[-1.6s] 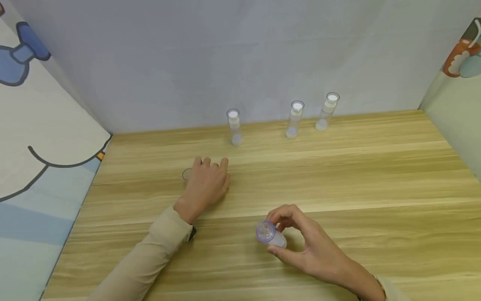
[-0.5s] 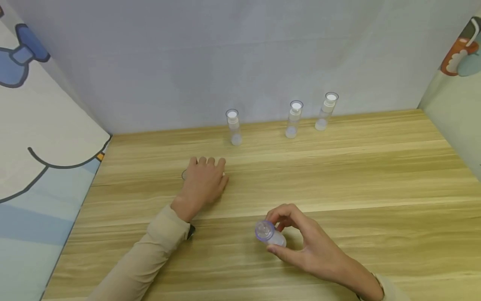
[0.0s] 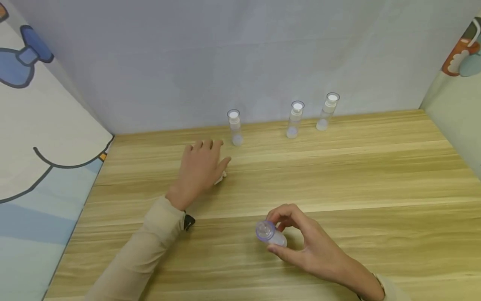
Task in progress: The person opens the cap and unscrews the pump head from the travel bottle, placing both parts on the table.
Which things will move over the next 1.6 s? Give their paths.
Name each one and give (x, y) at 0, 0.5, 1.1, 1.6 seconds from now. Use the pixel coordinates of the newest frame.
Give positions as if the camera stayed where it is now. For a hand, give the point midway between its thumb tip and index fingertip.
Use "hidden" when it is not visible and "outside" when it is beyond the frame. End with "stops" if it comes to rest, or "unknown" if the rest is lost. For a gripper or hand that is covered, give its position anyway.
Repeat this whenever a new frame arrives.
clear travel bottle body: (271, 235) (269, 222) (260, 197) (248, 180)
left hand: (223, 151) (227, 127) (231, 116) (237, 118)
right hand: (265, 229) (264, 217) (255, 193) (244, 178)

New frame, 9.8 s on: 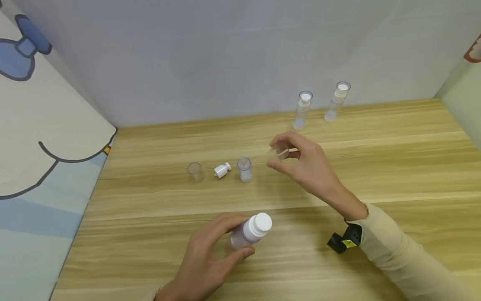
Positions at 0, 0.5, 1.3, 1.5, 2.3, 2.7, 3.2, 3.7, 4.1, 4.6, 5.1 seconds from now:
clear travel bottle body: (241, 236) (243, 234) (246, 231) (244, 227) (249, 202) (257, 202) (262, 208) (261, 225) (263, 227) (265, 224) (266, 238)
clear plastic cap: (279, 151) (270, 163) (269, 166) stops
white pump head: (259, 225) (261, 223) (264, 219) (264, 215) (270, 187) (282, 188) (285, 197) (276, 221) (274, 216) (272, 209) (272, 227)
left hand: (250, 230) (252, 228) (253, 224) (253, 221) (258, 199) (266, 200) (269, 207) (269, 223) (268, 223) (270, 220) (268, 236)
right hand: (265, 155) (259, 165) (258, 166) (260, 164) (280, 169) (271, 191) (270, 200) (264, 223) (259, 216) (260, 213) (263, 224)

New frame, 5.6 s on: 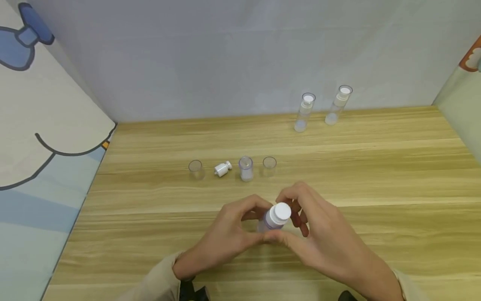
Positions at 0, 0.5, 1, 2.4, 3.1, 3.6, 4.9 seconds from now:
clear travel bottle body: (267, 224) (262, 222) (266, 224) (260, 227) (258, 224) stops
white pump head: (279, 214) (280, 221) (277, 214) (278, 224) (280, 218) (272, 223) (280, 218)
left hand: (273, 222) (269, 222) (271, 220) (269, 224) (265, 222) stops

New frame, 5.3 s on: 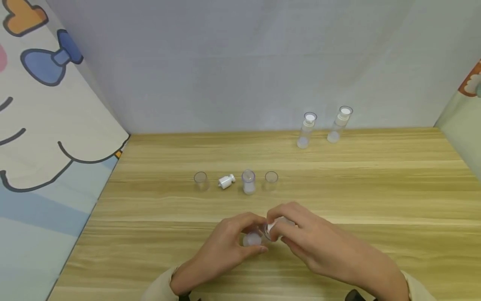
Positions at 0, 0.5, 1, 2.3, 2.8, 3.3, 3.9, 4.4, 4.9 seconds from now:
clear travel bottle body: (258, 237) (259, 238) (254, 237) (251, 235) (247, 240) (245, 241) (245, 238) (243, 235) (246, 233)
white pump head: (276, 227) (279, 228) (269, 228) (281, 198) (290, 185) (293, 180) (291, 184) (292, 184) (290, 189)
left hand: (263, 232) (264, 235) (260, 234) (254, 232) (251, 237) (248, 238) (248, 235) (247, 232) (250, 230)
right hand: (269, 234) (269, 224) (266, 231) (279, 206) (286, 189) (288, 181) stops

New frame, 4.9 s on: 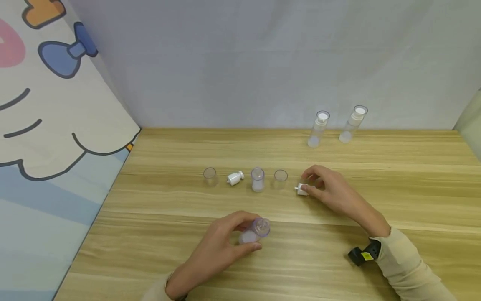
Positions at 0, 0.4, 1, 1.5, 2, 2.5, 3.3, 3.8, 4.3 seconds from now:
clear travel bottle body: (255, 232) (276, 222) (302, 222) (303, 218) stops
white pump head: (303, 190) (309, 206) stops
capped clear pump bottle: (318, 129) (318, 129) (318, 129) (318, 129) (318, 128) (318, 128) (319, 127) (311, 128) (306, 147)
left hand: (258, 228) (278, 220) (301, 219) (301, 215) (299, 213) (297, 212) (278, 200) (270, 185) (268, 180)
right hand: (295, 182) (302, 171) (315, 142) (317, 132) (314, 125) (309, 129) (310, 129) (300, 131) (293, 150)

